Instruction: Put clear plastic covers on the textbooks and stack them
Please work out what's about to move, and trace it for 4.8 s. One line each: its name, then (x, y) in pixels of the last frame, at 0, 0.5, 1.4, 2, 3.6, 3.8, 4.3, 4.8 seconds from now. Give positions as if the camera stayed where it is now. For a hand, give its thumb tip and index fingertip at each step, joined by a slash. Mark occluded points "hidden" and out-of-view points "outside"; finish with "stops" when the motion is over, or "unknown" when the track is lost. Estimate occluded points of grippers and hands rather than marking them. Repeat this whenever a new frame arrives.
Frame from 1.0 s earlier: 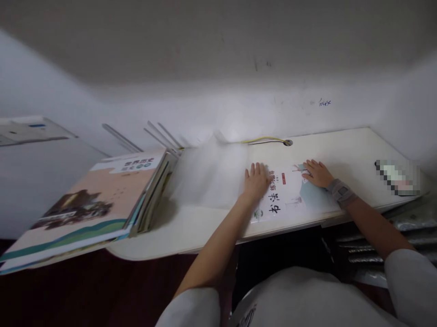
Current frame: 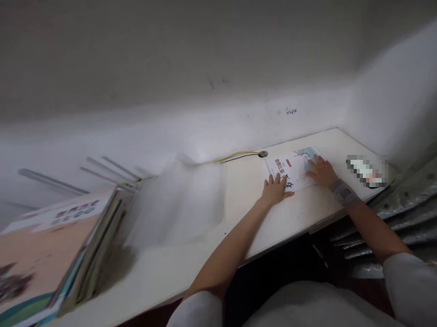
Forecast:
white and teal calligraphy textbook in a clear cover: (295, 170) (299, 163) (305, 152) stops
clear plastic book cover: (180, 205) (180, 205) (180, 203) (179, 207) (202, 199) (197, 207) (191, 180) (245, 200)
right hand: (308, 172)/(308, 161) (313, 182)/(312, 173) (314, 185)/(313, 175) (248, 235)/(245, 215) (191, 235)/(195, 232) (213, 229)/(213, 223) (229, 205)/(228, 193) (297, 194)/(298, 186)

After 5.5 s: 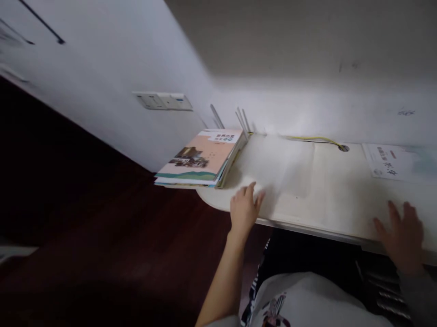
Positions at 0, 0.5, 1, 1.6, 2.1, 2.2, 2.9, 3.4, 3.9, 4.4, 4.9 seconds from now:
pink history textbook: (201, 154) (198, 157) (246, 165) (317, 178) (298, 182) (297, 183) (304, 181) (315, 183) (315, 184) stops
left hand: (259, 190)/(254, 183) (228, 163)/(225, 161) unknown
right hand: (377, 217)/(392, 200) (325, 219)/(324, 203) (325, 219)/(324, 203) (346, 215)/(346, 202) (346, 216)/(346, 202) (346, 216)/(346, 202) (346, 215)/(345, 202) (364, 215)/(368, 202) (377, 211)/(370, 199) (379, 210)/(374, 198) (366, 212)/(364, 199)

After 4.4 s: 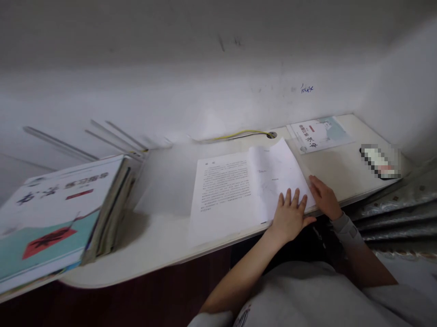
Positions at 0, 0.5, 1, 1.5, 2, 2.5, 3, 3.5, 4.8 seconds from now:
pink history textbook: (250, 191) (249, 191) (250, 190) (249, 189) (249, 189) (254, 190) (257, 190) (257, 192) (265, 185)
left hand: (316, 220)/(306, 197) (292, 173)/(292, 170) (294, 167)/(288, 156) (288, 160)/(287, 152) (284, 173)/(281, 159) (286, 195)/(277, 177) (280, 191)/(270, 171) (254, 201)/(246, 185) (224, 200)/(228, 188)
right hand: (311, 187)/(306, 177) (304, 193)/(300, 181) (302, 190)/(296, 179) (298, 175)/(294, 165) (302, 183)/(302, 168) (313, 186)/(314, 175) (317, 180)/(315, 169) (293, 200)/(290, 185) (246, 244)/(250, 207)

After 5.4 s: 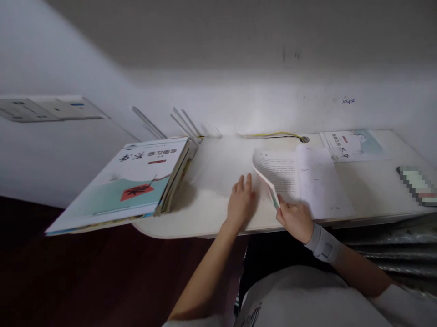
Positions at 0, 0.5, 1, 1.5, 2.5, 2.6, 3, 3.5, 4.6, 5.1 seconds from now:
clear plastic book cover: (287, 183) (284, 186) (279, 187) (276, 186) (271, 188) (272, 187) (274, 187) (276, 188) (291, 185) (291, 185)
pink history textbook: (299, 182) (292, 185) (282, 189) (281, 188) (281, 188) (281, 188) (280, 187) (283, 188) (287, 186) (320, 184)
left hand: (253, 193)/(250, 175) (240, 183)/(240, 170) (231, 185)/(234, 178) (229, 186)/(232, 180) (218, 187)/(222, 181) (218, 187)/(222, 181) (217, 188)/(221, 182) (217, 187)/(222, 182) (256, 168)/(254, 170) (306, 146)/(307, 146)
right hand: (280, 210)/(277, 197) (289, 196)/(287, 186) (283, 184)/(287, 177) (302, 186)/(302, 174) unknown

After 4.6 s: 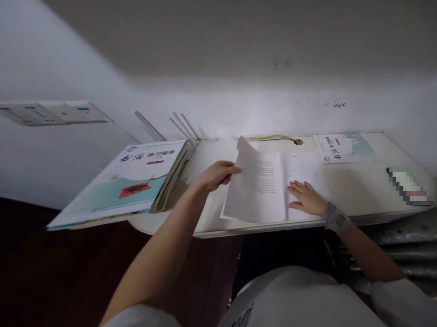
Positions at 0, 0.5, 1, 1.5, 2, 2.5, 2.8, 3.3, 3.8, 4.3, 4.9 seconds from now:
pink history textbook: (279, 186) (310, 184) (306, 188) (316, 184) (319, 184) (317, 187) (313, 185) stops
left hand: (248, 169)/(246, 171) (294, 147)/(296, 148) (283, 189)/(280, 178) (293, 187)/(289, 175) (297, 187)/(292, 172) (299, 185)/(292, 168) (270, 193)/(263, 179) (262, 188)/(261, 180) (271, 192)/(264, 179) (277, 198)/(271, 184) (277, 200)/(273, 187)
right hand: (289, 203)/(287, 188) (334, 166)/(318, 169) (327, 171)/(326, 170) (334, 172)/(333, 176) (339, 176)/(337, 177) (313, 180)/(308, 163) (282, 197)/(279, 177) (279, 189)/(279, 174) (276, 190)/(275, 175) (278, 162)/(281, 151) (275, 155)/(277, 147)

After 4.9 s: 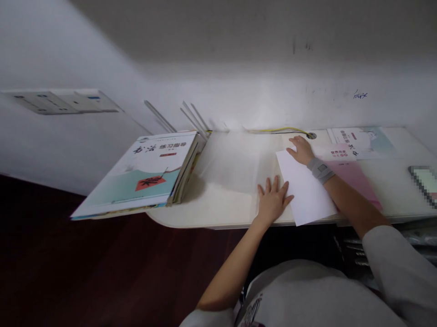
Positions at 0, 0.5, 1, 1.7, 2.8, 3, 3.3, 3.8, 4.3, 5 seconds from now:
left hand: (291, 196)/(286, 182) (291, 197)/(286, 180) (285, 195)/(287, 183) (281, 201)/(285, 200) (280, 200)/(282, 204) (278, 200)/(281, 204) (277, 200)/(281, 205) (278, 203)/(285, 203) (279, 203)/(284, 203) (277, 202)/(277, 187)
right hand: (288, 149)/(290, 141) (301, 188)/(298, 173) (311, 219)/(299, 206) (308, 208)/(305, 205) (294, 212)/(286, 208) (292, 212)/(285, 210) (288, 208)/(288, 209) (288, 223)/(281, 212) (289, 227)/(275, 211) (303, 176)/(299, 163)

